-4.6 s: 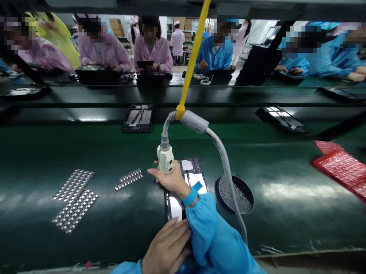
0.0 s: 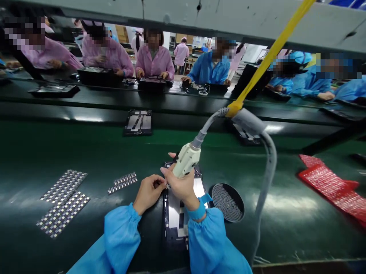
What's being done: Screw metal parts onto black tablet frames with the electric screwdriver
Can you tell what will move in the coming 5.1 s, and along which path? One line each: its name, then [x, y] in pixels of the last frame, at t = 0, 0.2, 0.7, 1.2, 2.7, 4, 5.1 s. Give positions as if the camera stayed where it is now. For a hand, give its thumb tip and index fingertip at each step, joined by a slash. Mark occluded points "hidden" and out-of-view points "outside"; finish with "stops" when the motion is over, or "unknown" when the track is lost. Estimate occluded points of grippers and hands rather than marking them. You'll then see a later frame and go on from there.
white corded electric screwdriver: [186, 161] [180, 161] [184, 163] [180, 163] [187, 163] [246, 173] [184, 155]
right hand: [163, 168]/[169, 154] [158, 167]/[164, 155] [160, 168]/[167, 154] [157, 169]/[163, 156] [161, 173]/[168, 158] [224, 172]/[229, 165] [160, 163]/[167, 150]

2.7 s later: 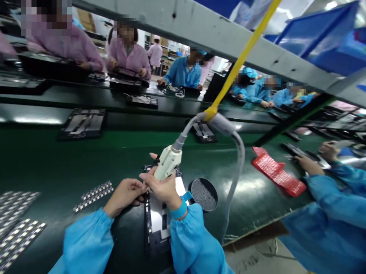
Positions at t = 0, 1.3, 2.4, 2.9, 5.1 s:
white corded electric screwdriver: [168, 163] [218, 166] [165, 155] [162, 154] [197, 161]
black tablet frame: [161, 213] [161, 213] [161, 213] [161, 213] [147, 148]
left hand: [152, 187]/[146, 190] [151, 190]/[143, 192] [151, 186]/[152, 187] [136, 180]/[145, 175] [150, 173]/[154, 165]
right hand: [142, 176]/[149, 160] [201, 167]/[205, 160] [141, 166]/[147, 151] [138, 165]/[144, 153] [178, 168]/[180, 153]

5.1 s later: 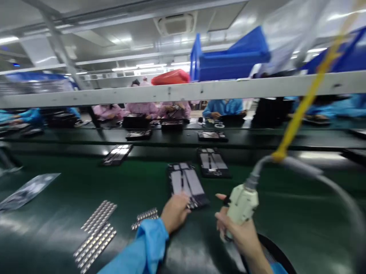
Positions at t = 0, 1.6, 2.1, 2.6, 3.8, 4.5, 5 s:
white corded electric screwdriver: [241, 207] [246, 214] [247, 231] [254, 222] [263, 220] [260, 219] [296, 238]
black tablet frame: [186, 183] [163, 165] stops
black tablet frame: [213, 162] [203, 226] [204, 260] [214, 273] stops
narrow strip of metal parts: [145, 218] [145, 218] [145, 218] [143, 219] [151, 231] [146, 234] [146, 234]
left hand: [190, 212]/[194, 203] [180, 256]/[192, 243] [185, 240]/[182, 226] [144, 224]/[137, 216] [149, 232]/[144, 226] [183, 237]/[179, 241] [208, 272]/outside
right hand: [218, 210]/[220, 194] [230, 218]/[232, 212] [240, 265]/[225, 235] [231, 231]/[226, 213] [236, 219]/[239, 209] [236, 220]/[239, 212] [258, 231]/[262, 218]

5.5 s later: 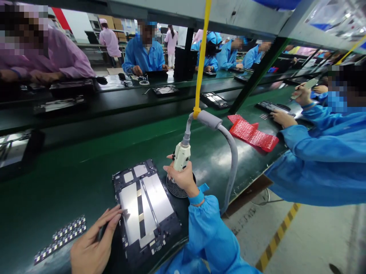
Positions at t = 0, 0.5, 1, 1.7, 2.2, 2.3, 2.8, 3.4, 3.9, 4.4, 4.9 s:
white corded electric screwdriver: [181, 158] [190, 151] [129, 161] [117, 167] [116, 176] [118, 175] [172, 145] [182, 155] [178, 157] [134, 151] [115, 161]
left hand: [117, 216]/[117, 209] [109, 209]/[108, 211] [119, 194]/[121, 197] [119, 196]/[119, 191] [118, 193]/[117, 193] [118, 194]/[117, 192] [124, 193]/[116, 192] [124, 198]/[115, 197] [124, 198]/[115, 197] [124, 201]/[122, 194] [110, 198]/[111, 188]
right hand: [164, 166]/[168, 158] [162, 162]/[167, 150] [94, 185]/[102, 161] [92, 188]/[97, 169] [90, 195]/[96, 180] [90, 194]/[97, 179] [146, 162]/[152, 152] [162, 163]/[166, 153] [160, 165]/[163, 162] [105, 172]/[110, 154] [86, 183]/[93, 163]

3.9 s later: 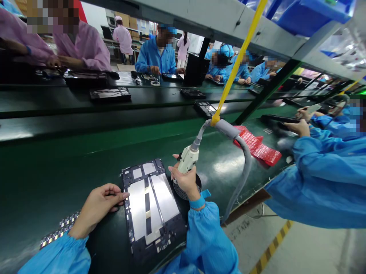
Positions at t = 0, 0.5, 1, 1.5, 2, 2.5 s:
white corded electric screwdriver: [188, 161] [153, 150] [132, 157] [131, 158] [129, 160] [127, 164]
left hand: [130, 195]/[120, 192] [131, 197]/[130, 190] [118, 193]/[120, 183] [105, 188]/[112, 179] stops
right hand: [170, 166]/[172, 163] [123, 167]/[129, 150] [102, 175]/[109, 156] [104, 172]/[110, 157] [102, 175]/[109, 161] [101, 179]/[107, 168]

